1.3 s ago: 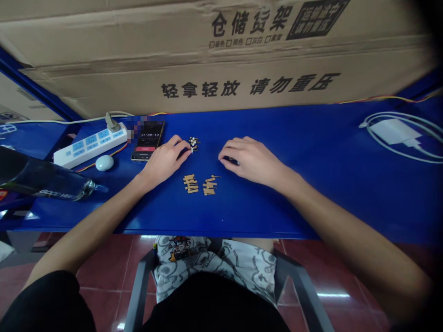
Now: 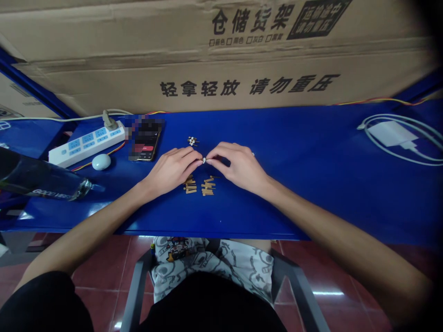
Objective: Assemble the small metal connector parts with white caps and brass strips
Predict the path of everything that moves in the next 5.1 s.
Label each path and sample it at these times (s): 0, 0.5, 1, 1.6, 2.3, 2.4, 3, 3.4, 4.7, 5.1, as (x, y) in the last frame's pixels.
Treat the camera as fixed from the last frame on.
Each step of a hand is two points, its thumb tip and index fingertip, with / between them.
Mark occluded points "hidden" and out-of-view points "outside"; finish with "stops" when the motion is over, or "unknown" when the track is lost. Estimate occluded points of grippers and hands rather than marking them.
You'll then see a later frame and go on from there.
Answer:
small brass strip: (202, 160) (203, 158) (204, 159) (188, 167) hidden hidden hidden hidden hidden hidden
small brass strip: hidden hidden hidden hidden hidden hidden (196, 152) (196, 153) (203, 162) (200, 160)
left hand: (202, 162)/(201, 161) (202, 161)/(204, 161) (202, 163)/(202, 162) (184, 167)/(183, 169) (186, 150)/(192, 140) (187, 148)/(193, 134) (191, 153)/(193, 151) (192, 156)/(192, 152) (198, 162)/(200, 159) (201, 163)/(201, 158)
right hand: (209, 160)/(206, 162) (205, 162)/(204, 159) (209, 162)/(210, 159) (235, 157)/(228, 158) (229, 151)/(221, 153) (228, 152)/(221, 153) (223, 157)/(217, 159) (235, 155)/(233, 159) (210, 164)/(207, 157) (207, 161)/(205, 162)

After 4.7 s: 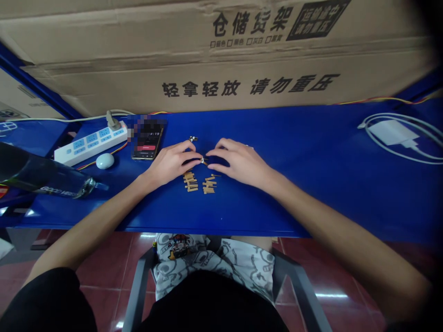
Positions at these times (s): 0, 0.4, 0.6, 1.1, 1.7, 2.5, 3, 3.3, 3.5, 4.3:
small brass strip: (204, 161) (201, 159) (202, 161) (202, 157) (203, 158) (204, 155) stops
small white cap: (202, 160) (203, 159) (204, 161) (204, 157) (205, 158) (207, 156) (209, 154) (208, 153) (208, 153) (212, 154)
left hand: (199, 161)/(201, 158) (202, 162)/(201, 157) (202, 162)/(203, 160) (200, 159)/(200, 158) (201, 157)/(201, 157) (203, 157)/(201, 159) (207, 155)/(203, 161) (205, 154)/(203, 159) (204, 155)/(204, 158) (203, 159)/(204, 161)

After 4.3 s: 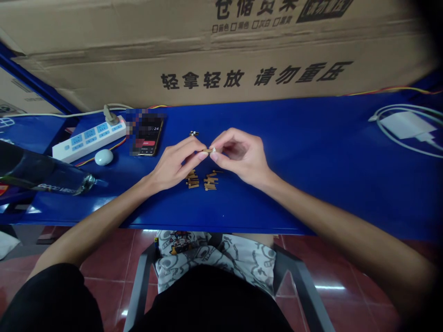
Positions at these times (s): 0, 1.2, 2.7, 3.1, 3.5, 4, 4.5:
small brass strip: (208, 150) (208, 162) (208, 166) hidden hidden hidden hidden
left hand: (205, 154)/(206, 157) (204, 162)/(200, 160) (206, 162)/(207, 162) (202, 156)/(203, 158) (185, 147)/(200, 133) (192, 146)/(197, 134) (185, 152)/(190, 138)
right hand: (211, 156)/(216, 151) (218, 168)/(217, 171) (214, 160)/(208, 163) (213, 166)/(209, 170) (213, 165)/(207, 170) (214, 163)/(206, 165) (214, 164)/(206, 165)

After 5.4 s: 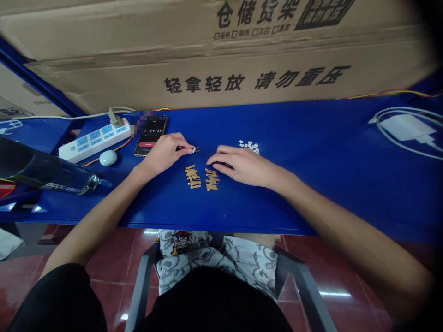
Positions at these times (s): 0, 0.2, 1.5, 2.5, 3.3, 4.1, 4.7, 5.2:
small brass strip: (197, 149) (196, 150) (208, 153) (208, 163) (207, 165) hidden hidden hidden
left hand: (193, 151)/(196, 149) (194, 150)/(195, 149) (204, 153)/(203, 155) (210, 163)/(207, 164) (206, 163)/(206, 163) (204, 159)/(209, 159) (213, 142)/(214, 145) (212, 143)/(215, 142)
right hand: (215, 166)/(207, 166) (215, 165)/(207, 165) (221, 152)/(216, 154) (212, 161)/(209, 164) (213, 163)/(206, 164) (215, 161)/(206, 162) (233, 142)/(229, 142) (262, 132)/(256, 131)

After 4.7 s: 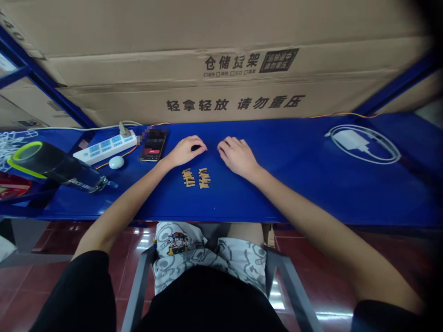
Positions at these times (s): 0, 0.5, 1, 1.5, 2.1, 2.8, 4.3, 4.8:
left hand: (205, 149)/(206, 152) (205, 150)/(207, 150) (205, 151)/(210, 144) (205, 151)/(211, 144) (205, 151)/(211, 144) (205, 151)/(211, 144) (194, 156)/(196, 152) (195, 179)/(193, 174)
right hand: (221, 150)/(218, 150) (244, 142)/(240, 142) (216, 153)/(211, 146) (217, 155)/(210, 146) (217, 155)/(211, 146) (218, 155)/(211, 147) (205, 193)/(197, 174) (204, 189)/(200, 179)

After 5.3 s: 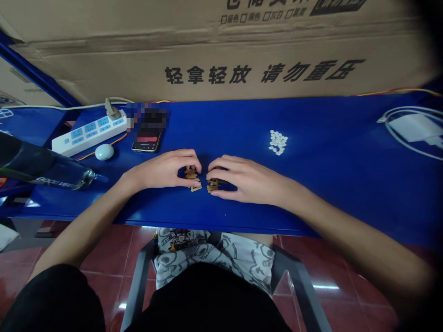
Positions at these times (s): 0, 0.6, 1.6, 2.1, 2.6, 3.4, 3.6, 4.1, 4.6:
bunch of brass strips: (192, 178) (193, 186) (193, 190) stops
small brass strip: hidden hidden hidden hidden hidden (217, 178) (215, 177) (218, 161) (214, 147)
left hand: (202, 185)/(200, 176) (203, 195)/(205, 179) (204, 185)/(206, 173) (208, 159)/(206, 161) (215, 170)/(212, 173) (216, 177)/(213, 177) (216, 170)/(216, 174) (215, 160)/(214, 160) (212, 150)/(211, 144)
right hand: (213, 192)/(208, 182) (214, 199)/(211, 189) (216, 192)/(211, 180) (277, 132)/(267, 134) (275, 140)/(271, 143) (275, 147)/(276, 147) (273, 148)/(273, 150) (237, 154)/(234, 155) (224, 155)/(222, 153)

